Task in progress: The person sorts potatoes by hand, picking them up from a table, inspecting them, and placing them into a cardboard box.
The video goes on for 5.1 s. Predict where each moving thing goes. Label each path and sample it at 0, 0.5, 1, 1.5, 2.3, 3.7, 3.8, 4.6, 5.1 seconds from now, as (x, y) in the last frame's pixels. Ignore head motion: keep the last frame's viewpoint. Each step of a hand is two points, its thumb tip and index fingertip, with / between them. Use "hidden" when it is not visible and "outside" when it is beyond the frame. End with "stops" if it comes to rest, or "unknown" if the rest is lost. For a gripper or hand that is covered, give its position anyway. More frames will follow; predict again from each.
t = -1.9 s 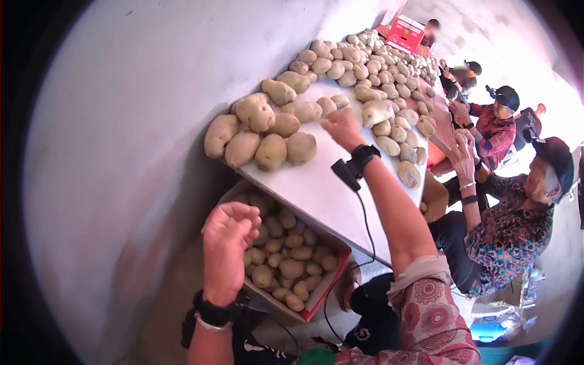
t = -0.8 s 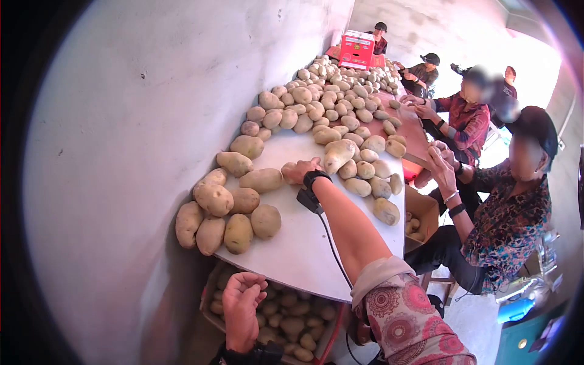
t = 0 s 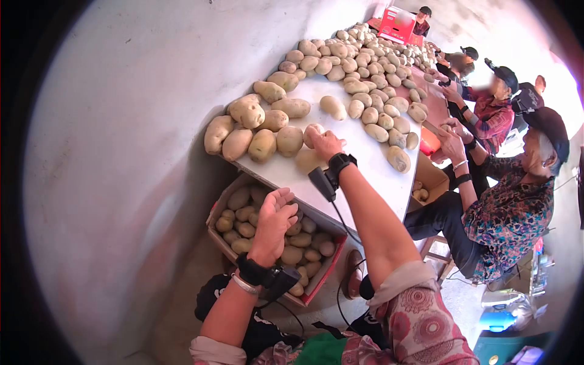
round pinkish potato: (313, 135) (323, 149) (368, 178) (366, 180) (387, 185) (399, 184) (401, 181) (391, 197) (408, 184)
small yellow potato: hidden (324, 167) (349, 188) (332, 195) hidden hidden hidden hidden hidden
large yellow-brown potato: (309, 162) (300, 169) stops
left hand: (298, 206)/(293, 190) (296, 186)/(284, 174) (296, 183)/(279, 175) (325, 183)/(334, 184) (319, 214)/(316, 203) (308, 197)/(307, 191) (306, 198)/(305, 192) (310, 203)/(310, 196) (312, 205)/(313, 198)
right hand: (301, 139)/(314, 134) (332, 139)/(323, 144) (387, 169)/(358, 172) (382, 168)/(352, 169) (403, 175)/(383, 174) (400, 186)/(399, 176) (400, 186)/(403, 174) (392, 204)/(395, 187) (408, 191)/(412, 175)

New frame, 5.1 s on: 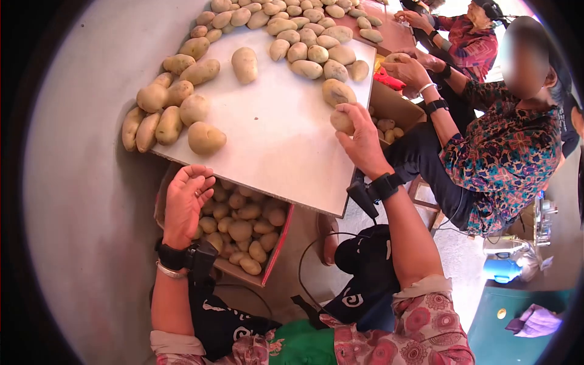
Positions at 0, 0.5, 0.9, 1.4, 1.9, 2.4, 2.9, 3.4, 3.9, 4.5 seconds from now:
small round pinkish potato: (276, 216) (276, 216) (276, 216) (286, 199) (299, 175) (318, 141) (328, 145) (325, 132) stops
left hand: (201, 178)/(203, 169) (177, 163)/(181, 156) (165, 162)/(168, 154) (142, 175)/(144, 166) (143, 179)/(145, 169) (170, 163)/(170, 158) (186, 156)/(185, 150) (192, 153)/(192, 146) (195, 153)/(195, 148) (183, 158)/(182, 152)
right hand: (343, 131)/(341, 108) (334, 131)/(334, 112) (255, 206)/(249, 190) (262, 216)/(263, 210) (235, 248)/(229, 237) (315, 158)/(315, 125) (329, 158)/(323, 132) (322, 140)/(326, 119) (325, 146)/(323, 109) (327, 144)/(329, 115)

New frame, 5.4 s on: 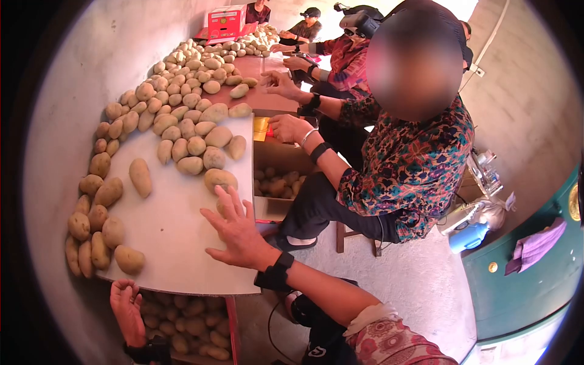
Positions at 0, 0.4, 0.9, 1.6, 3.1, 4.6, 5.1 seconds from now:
left hand: (127, 287)/(125, 282) (129, 288)/(126, 283) (129, 288)/(126, 282) (130, 289)/(128, 283) (129, 290)/(126, 285) (206, 280)/(198, 279) (193, 286)/(189, 281)
right hand: (214, 250)/(205, 209) (207, 257)/(196, 233) (209, 254)/(198, 236) (210, 255)/(199, 237) (188, 302)/(176, 291) (211, 305)/(204, 295) (202, 322)/(200, 314)

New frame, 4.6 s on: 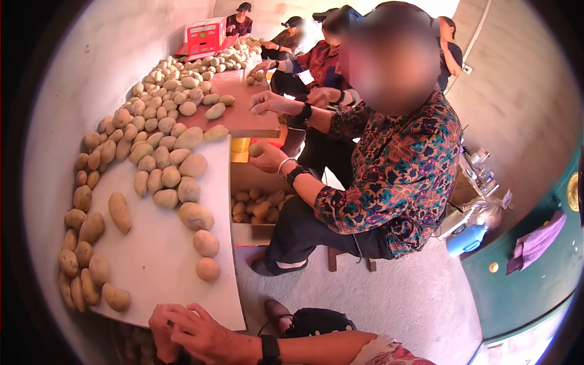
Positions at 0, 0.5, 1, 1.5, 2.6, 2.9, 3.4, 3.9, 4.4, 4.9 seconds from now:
oval tan potato: hidden hidden hidden hidden hidden hidden (182, 320) (196, 309) (208, 298) (220, 288)
left hand: (185, 317)/(178, 316) (174, 322)/(170, 317) (170, 351)/(159, 342) (143, 337)/(137, 329) (139, 336)/(134, 329) (139, 334)/(133, 326) (118, 315)/(116, 311) (130, 307)/(128, 305) (132, 313)/(129, 307) (140, 323)/(135, 317)
right hand: (190, 344)/(181, 336) (184, 359)/(180, 352) outside (166, 352)/(162, 341) (162, 344)/(157, 332) (181, 361)/(173, 350) (185, 339)/(162, 321) (208, 293)/(189, 283) (209, 299)/(178, 276) (189, 337)/(160, 317)

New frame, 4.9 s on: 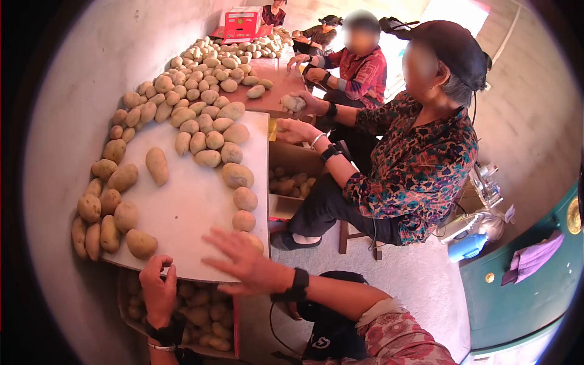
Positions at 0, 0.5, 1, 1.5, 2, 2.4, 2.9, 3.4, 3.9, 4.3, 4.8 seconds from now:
left hand: (172, 269)/(169, 263) (166, 273)/(164, 268) (152, 278)/(149, 272) (147, 283)/(144, 277) (150, 280)/(146, 274) (150, 272)/(148, 267) (169, 272)/(167, 267) (169, 269)/(166, 264) (174, 267)/(172, 261) (162, 278)/(160, 274) (111, 280)/(110, 285)
right hand: (226, 284)/(204, 258) (215, 337)/(199, 329) (203, 341)/(194, 334) (202, 345)/(195, 339) (211, 348)/(212, 347) (235, 362)/(219, 355) (224, 280)/(223, 259) (220, 268)/(217, 243) (205, 298)/(193, 283) (203, 339)/(196, 332) (202, 320)/(194, 317)

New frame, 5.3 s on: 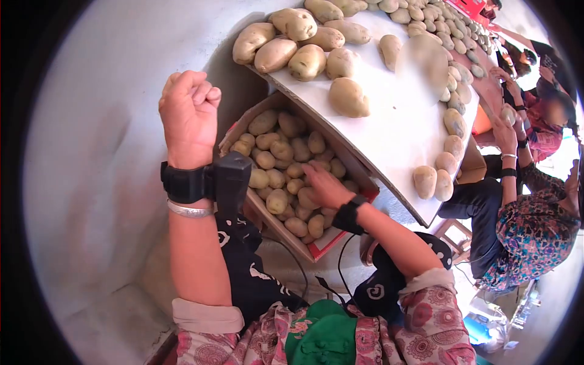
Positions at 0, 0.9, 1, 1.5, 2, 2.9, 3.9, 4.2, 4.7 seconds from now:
oval yellow potato: hidden hidden (285, 197) (340, 233) (434, 133) (420, 162) (440, 157) (432, 157) (420, 168)
left hand: (200, 70)/(182, 90) (207, 56)/(190, 75) (216, 50)/(198, 70) (258, 54)/(242, 66) (413, 155)/(405, 127) (414, 179)/(427, 142) (427, 156)/(421, 122) (421, 162)/(416, 134) (415, 184)/(426, 144)
right hand: (313, 192)/(306, 169) (283, 183)/(283, 172) (291, 199)/(290, 179) (344, 234)/(324, 212) (425, 150)/(435, 125) (425, 179)/(442, 157) (449, 177)/(469, 147) (442, 167)/(460, 141) (428, 182)/(443, 159)

